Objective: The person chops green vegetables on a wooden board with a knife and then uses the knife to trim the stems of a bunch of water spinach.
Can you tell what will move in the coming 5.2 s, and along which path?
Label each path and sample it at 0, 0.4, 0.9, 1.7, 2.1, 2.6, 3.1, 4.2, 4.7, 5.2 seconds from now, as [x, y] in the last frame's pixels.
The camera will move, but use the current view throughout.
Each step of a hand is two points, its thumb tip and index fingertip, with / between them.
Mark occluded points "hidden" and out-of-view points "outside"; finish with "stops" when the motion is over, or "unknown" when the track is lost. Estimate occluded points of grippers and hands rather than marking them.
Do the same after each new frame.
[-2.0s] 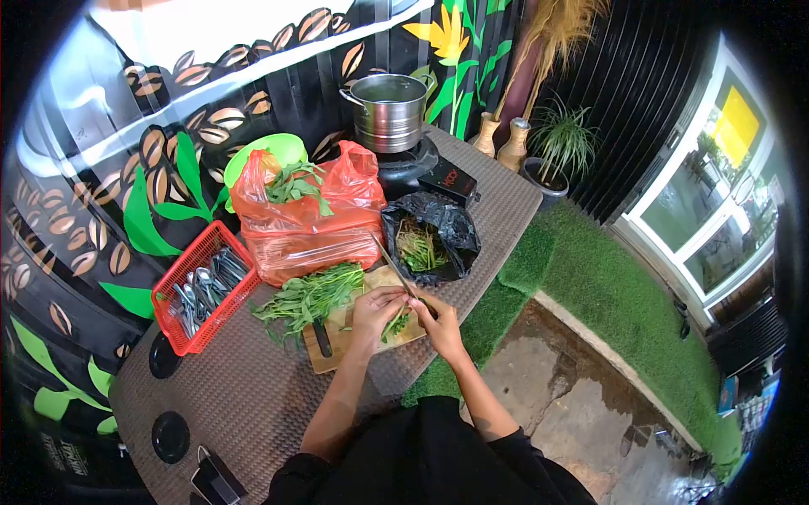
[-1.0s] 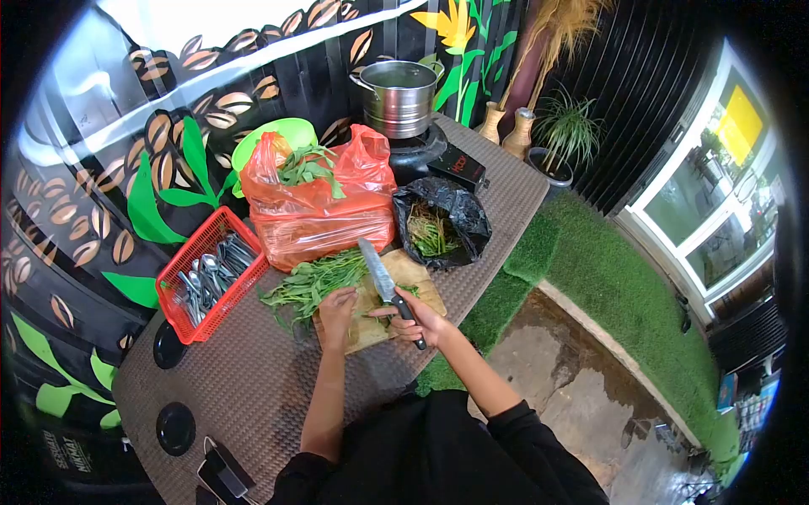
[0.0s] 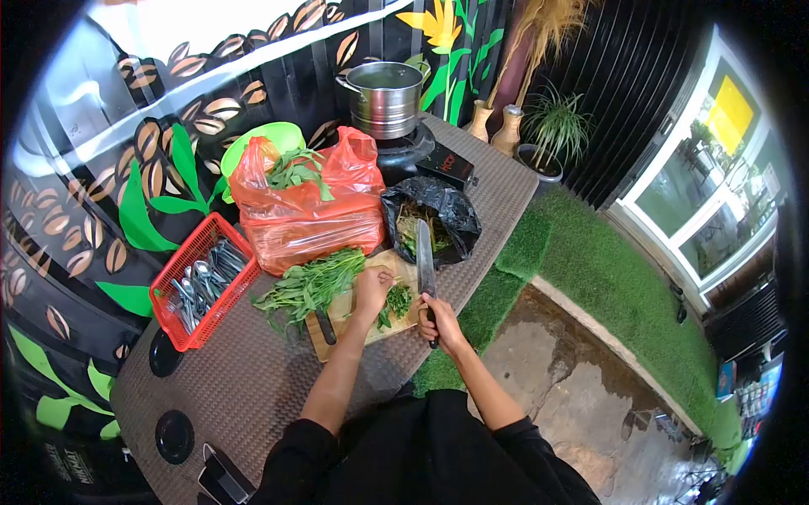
large kitchen knife with black handle: [427, 284] [432, 296] [406, 303] [410, 307] [410, 304] [416, 304] [412, 306] [399, 301] stops
small handful of water spinach sprigs: [383, 314] [383, 314] [383, 314] [383, 314] [383, 314] [384, 311] [362, 308] [367, 316] [368, 316] [363, 304]
left hand: [391, 276]/[393, 272] [391, 274]/[393, 272] [360, 273]/[359, 272] [363, 276]/[358, 274] [370, 284]/[366, 282] [378, 279]/[372, 273] [356, 270]/[358, 268] [364, 308]/[371, 308] [368, 309]/[372, 304] [360, 294]/[354, 289]
right hand: [427, 293]/[417, 305] [432, 307]/[425, 317] [415, 326]/[417, 328] [415, 330]/[417, 334] [415, 328]/[415, 330] [420, 328]/[421, 332] [417, 328]/[419, 333] [406, 325]/[408, 328] stops

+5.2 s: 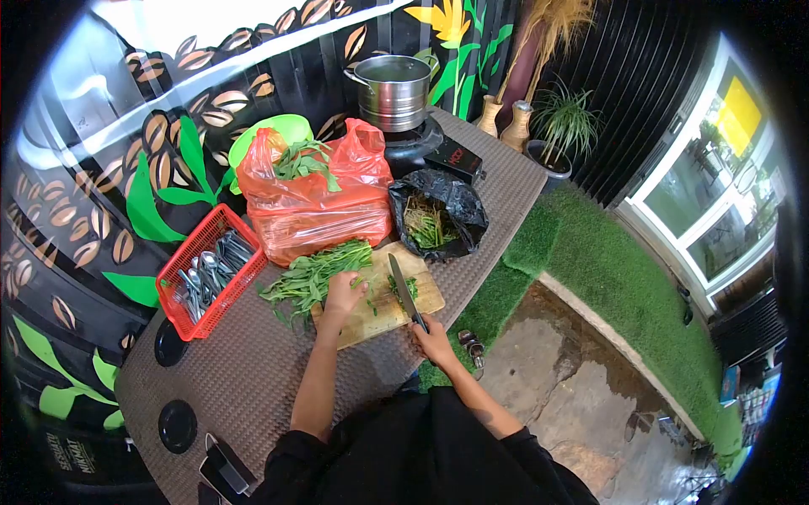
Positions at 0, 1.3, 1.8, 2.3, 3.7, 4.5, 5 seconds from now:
large kitchen knife with black handle: [406, 297] [405, 298] [404, 298] [403, 300] [386, 298] [387, 296] [383, 303]
left hand: [365, 285]/[360, 280] [365, 295]/[356, 288] [360, 285]/[363, 282] [369, 293]/[368, 286] [374, 298]/[378, 290] stops
right hand: [413, 321]/[413, 324] [411, 321]/[412, 327] [411, 321]/[411, 327] [410, 323]/[410, 329] [396, 321]/[404, 318] [396, 322]/[403, 316] [387, 325]/[398, 323]

